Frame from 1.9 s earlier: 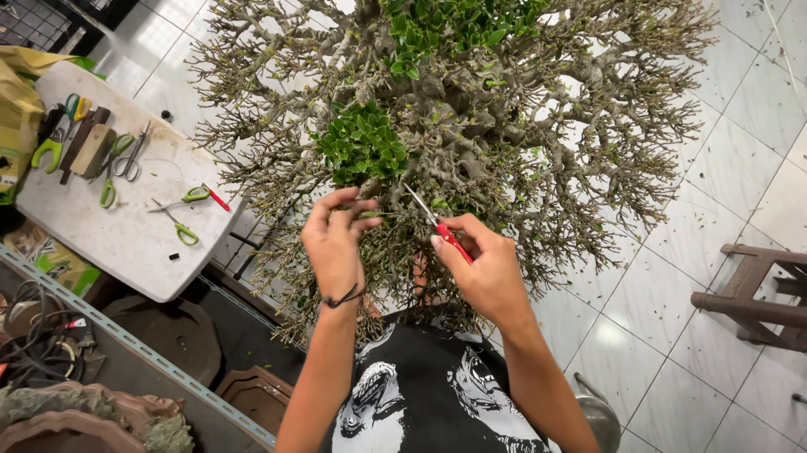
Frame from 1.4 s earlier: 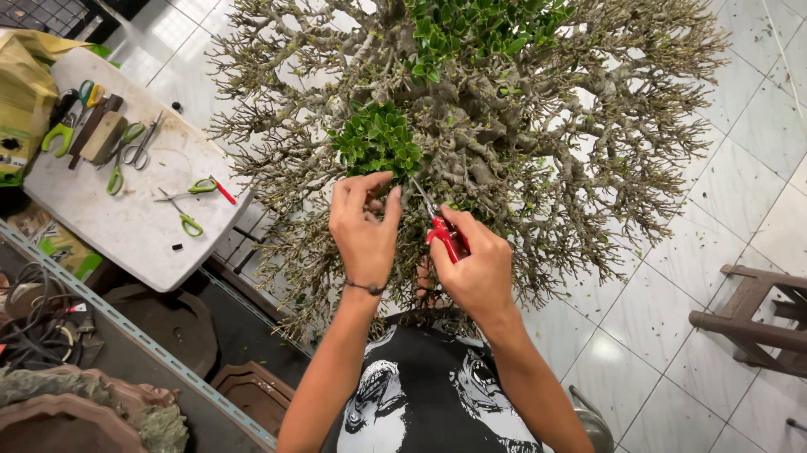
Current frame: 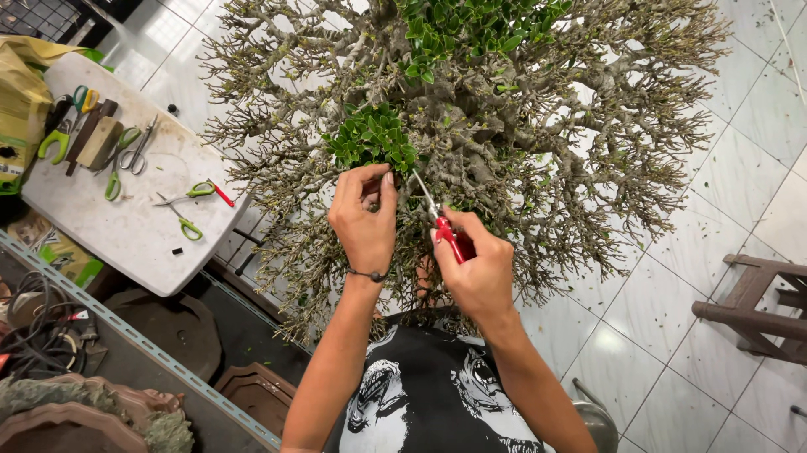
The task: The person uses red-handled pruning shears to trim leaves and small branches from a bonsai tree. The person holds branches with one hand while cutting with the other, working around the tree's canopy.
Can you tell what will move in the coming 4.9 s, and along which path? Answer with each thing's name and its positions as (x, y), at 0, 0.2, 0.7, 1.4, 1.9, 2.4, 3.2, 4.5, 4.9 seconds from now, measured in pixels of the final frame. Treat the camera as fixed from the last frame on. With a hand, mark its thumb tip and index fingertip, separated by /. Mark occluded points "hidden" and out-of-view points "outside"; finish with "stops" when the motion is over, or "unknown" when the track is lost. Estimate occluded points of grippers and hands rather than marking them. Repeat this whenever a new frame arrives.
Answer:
red-handled pruning shears: (440, 221) (442, 217) (436, 218) (434, 216) (431, 217) (433, 216) (453, 217) (420, 220) (421, 223)
left hand: (383, 174)/(385, 167) (401, 175)/(390, 157) (389, 173)/(390, 157) (392, 172)/(391, 159) (392, 172)/(392, 159) (392, 171)/(394, 157) (375, 183)/(367, 171) (392, 177)/(387, 163) (393, 178)/(386, 164)
right hand: (436, 237)/(438, 216) (435, 228)/(442, 205) (432, 232)/(437, 210) (432, 230)/(437, 215) (430, 225)/(422, 225) (429, 224)/(421, 228) (455, 225)/(446, 226) (415, 227)/(414, 225) (414, 233)/(418, 225)

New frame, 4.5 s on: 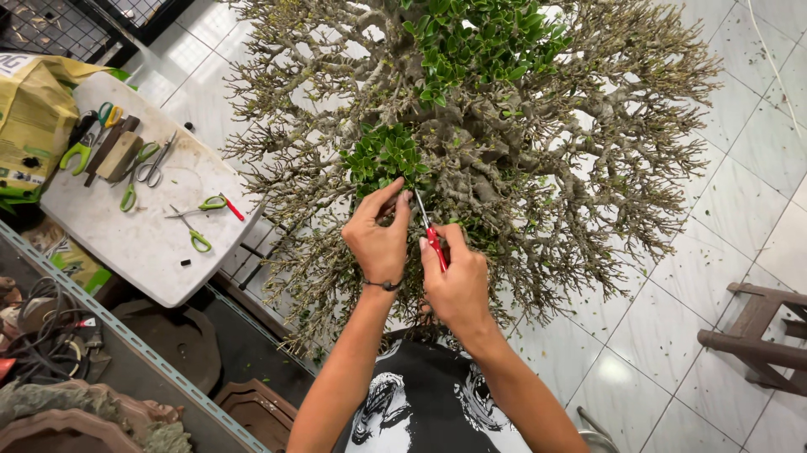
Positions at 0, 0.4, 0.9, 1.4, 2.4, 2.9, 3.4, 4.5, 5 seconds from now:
right hand: (426, 239)/(424, 238) (424, 245)/(427, 238) (416, 244)/(423, 238) (420, 247)/(425, 238) (430, 247)/(441, 226) (428, 248)/(439, 223) (435, 249)/(446, 217) (438, 238)/(434, 243) (440, 240)/(435, 244)

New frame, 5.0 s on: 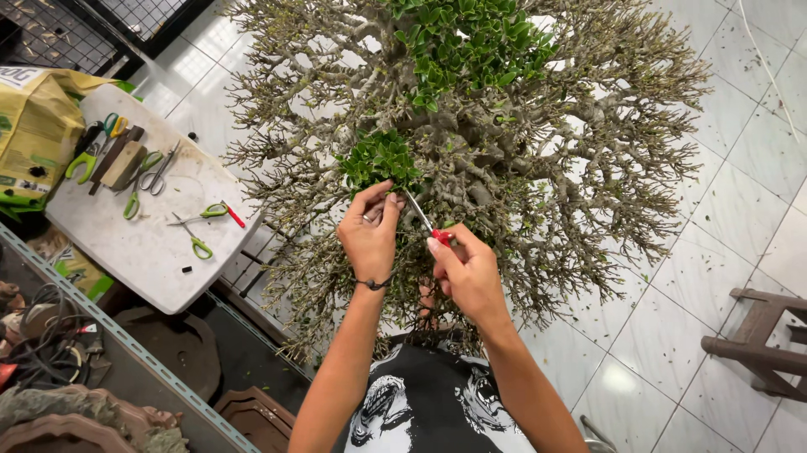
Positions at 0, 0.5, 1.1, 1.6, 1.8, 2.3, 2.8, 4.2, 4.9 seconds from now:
red-handled pruning shears: (435, 233) (433, 233) (429, 228) (442, 229) (438, 224) (433, 220) (428, 216) (429, 221) (437, 224)
right hand: (433, 241)/(429, 246) (429, 246)/(432, 233) (427, 246)/(432, 226) (443, 248)/(449, 216) (441, 241)/(443, 210) (438, 237)/(437, 207) (431, 234)/(435, 206) (432, 238)/(433, 205) (436, 240)/(441, 212)

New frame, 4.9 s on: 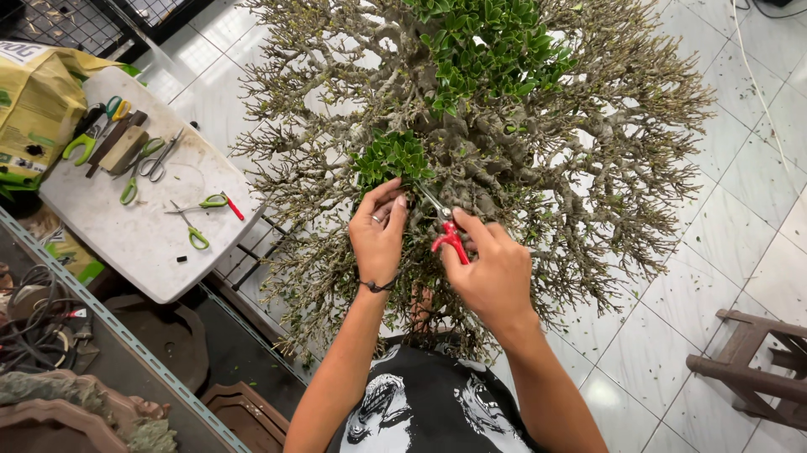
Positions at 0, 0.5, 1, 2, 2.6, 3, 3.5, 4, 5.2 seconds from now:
red-handled pruning shears: (449, 228) (439, 233) (446, 234) (435, 241) (433, 239) (432, 238) (433, 230) (431, 227) (430, 221)
left hand: (401, 199)/(395, 180) (405, 203)/(393, 179) (400, 203)/(393, 180) (402, 191)/(390, 175) (404, 192)/(390, 179) (402, 195)/(390, 182) (385, 187)/(375, 180) (388, 183)/(384, 178) (387, 183)/(384, 182)
right hand: (447, 244)/(454, 216) (437, 250)/(444, 226) (440, 254)/(441, 235) (431, 253)/(432, 248) (427, 250)/(428, 247) (425, 247)/(426, 249) (428, 237)/(423, 241) (428, 233)/(422, 235) (427, 232)/(427, 229)

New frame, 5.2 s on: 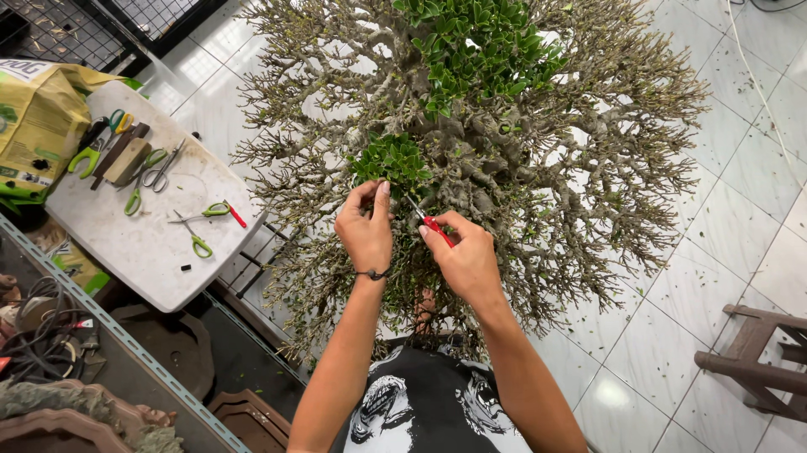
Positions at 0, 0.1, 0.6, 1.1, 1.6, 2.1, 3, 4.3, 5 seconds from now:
red-handled pruning shears: (427, 220) (428, 221) (424, 221) (425, 224) (423, 224) (425, 224) (433, 228) (451, 240) (450, 246)
left hand: (384, 184)/(381, 184) (384, 184)/(381, 183) (385, 184)/(382, 184) (384, 183)/(382, 184) (386, 184)/(384, 184) (382, 188)/(382, 184) (379, 198)/(375, 182) (310, 209)/(281, 186) (404, 197)/(389, 188)
right hand: (425, 231)/(425, 228) (426, 232)/(426, 227) (421, 231)/(420, 228) (423, 236)/(422, 227) (422, 240)/(426, 224) (422, 237)/(423, 228) (430, 239)/(430, 238) (447, 251)/(444, 250) (446, 253)/(444, 249)

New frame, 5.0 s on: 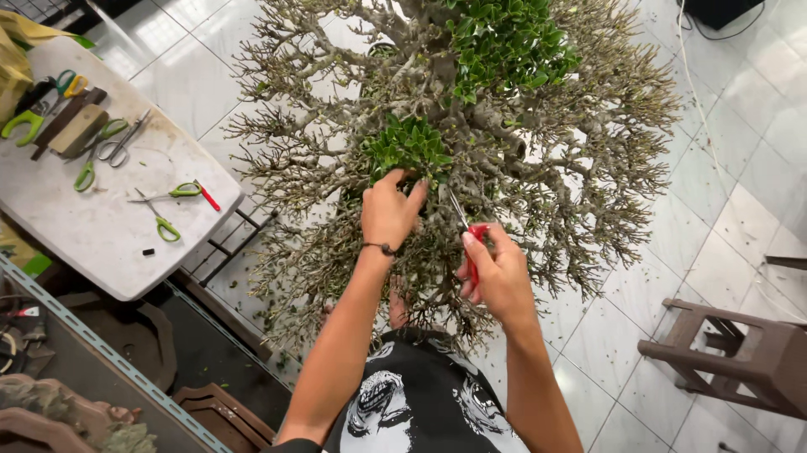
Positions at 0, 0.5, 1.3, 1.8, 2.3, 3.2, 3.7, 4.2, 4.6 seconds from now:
red-handled pruning shears: (470, 230) (451, 224) (449, 222) (444, 219) (446, 215) (446, 213) (449, 214) (446, 208) (452, 208)
left hand: (420, 181)/(401, 171) (412, 190)/(409, 181) (414, 187)/(413, 181) stops
right hand: (469, 237)/(463, 234) (444, 239)/(458, 218) (448, 237)/(460, 211) (443, 234)/(452, 206) (442, 231)/(457, 210) (445, 229)/(456, 201) (449, 232)/(459, 203) (445, 226)/(456, 200) (451, 224)/(464, 197)

